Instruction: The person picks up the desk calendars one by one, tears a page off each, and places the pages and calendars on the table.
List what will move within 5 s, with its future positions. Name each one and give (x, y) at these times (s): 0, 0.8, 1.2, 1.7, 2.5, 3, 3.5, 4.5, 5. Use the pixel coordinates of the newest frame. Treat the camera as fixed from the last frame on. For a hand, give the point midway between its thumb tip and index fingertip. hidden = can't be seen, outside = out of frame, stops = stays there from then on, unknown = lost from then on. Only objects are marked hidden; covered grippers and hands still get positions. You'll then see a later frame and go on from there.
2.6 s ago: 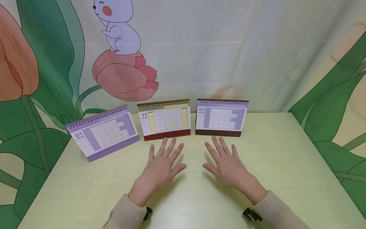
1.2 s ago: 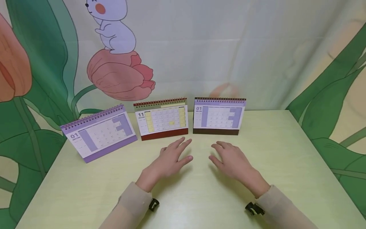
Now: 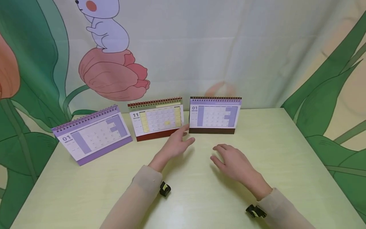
left hand: (187, 129) (189, 126) (190, 130) (192, 129) (192, 129) (196, 129) (196, 127) (191, 132) (189, 134)
right hand: (205, 149) (206, 151) (205, 149) (206, 149) (207, 150) (206, 151) (206, 150) (208, 137) (204, 133)

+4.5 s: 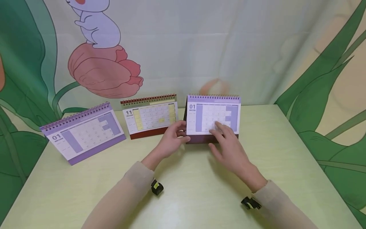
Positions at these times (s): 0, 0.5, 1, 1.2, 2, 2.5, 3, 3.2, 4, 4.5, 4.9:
purple desk calendar with dark brown base: (213, 118) (211, 120) (209, 118) (211, 119) (209, 121) (207, 120) (207, 120) (207, 120) (205, 119) (205, 116) (206, 115)
left hand: (186, 130) (184, 132) (180, 131) (180, 131) (178, 133) stops
right hand: (203, 135) (199, 131) (194, 128) (192, 126) (194, 128) (195, 129) (192, 128) (192, 129) (194, 129) stops

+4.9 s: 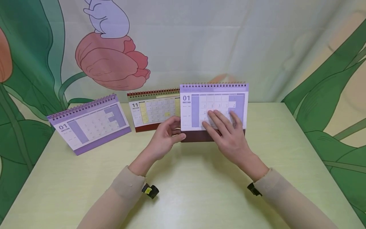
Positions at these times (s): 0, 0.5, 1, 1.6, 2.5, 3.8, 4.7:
right hand: (202, 124) (204, 124) (206, 123) (209, 124) (213, 125) (205, 125) (201, 126)

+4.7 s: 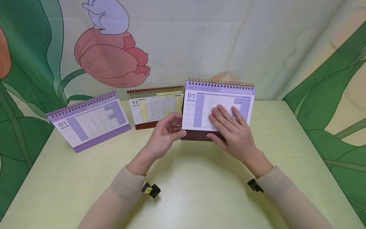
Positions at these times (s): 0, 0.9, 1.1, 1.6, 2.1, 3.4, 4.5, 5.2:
purple desk calendar with dark brown base: (217, 109) (215, 110) (215, 110) (215, 111) (215, 111) (216, 111) (216, 105) (213, 103)

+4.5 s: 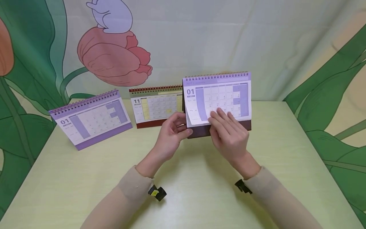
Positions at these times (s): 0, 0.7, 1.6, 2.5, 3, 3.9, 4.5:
purple desk calendar with dark brown base: (217, 105) (214, 103) (213, 103) (208, 106) (202, 113) (203, 117) (203, 118)
January calendar page: (217, 100) (214, 98) (213, 98) (214, 96) (215, 99) (229, 96) (231, 96)
left hand: (187, 124) (186, 123) (186, 123) (182, 121) (176, 123) stops
right hand: (205, 119) (201, 118) (202, 117) (208, 116) (217, 111) (233, 97) (235, 100)

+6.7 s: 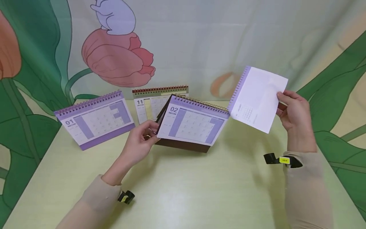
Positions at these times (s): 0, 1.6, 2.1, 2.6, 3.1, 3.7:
purple desk calendar with dark brown base: (193, 124) (172, 124) (175, 124) (176, 122) (179, 122) (181, 120)
January calendar page: (258, 99) (274, 102) (274, 104) (271, 104) (269, 101) (270, 106)
left hand: (158, 132) (142, 135) (144, 134) (146, 134) (149, 133) (151, 132)
right hand: (263, 94) (281, 98) (275, 100) (268, 99) (264, 102) (260, 110)

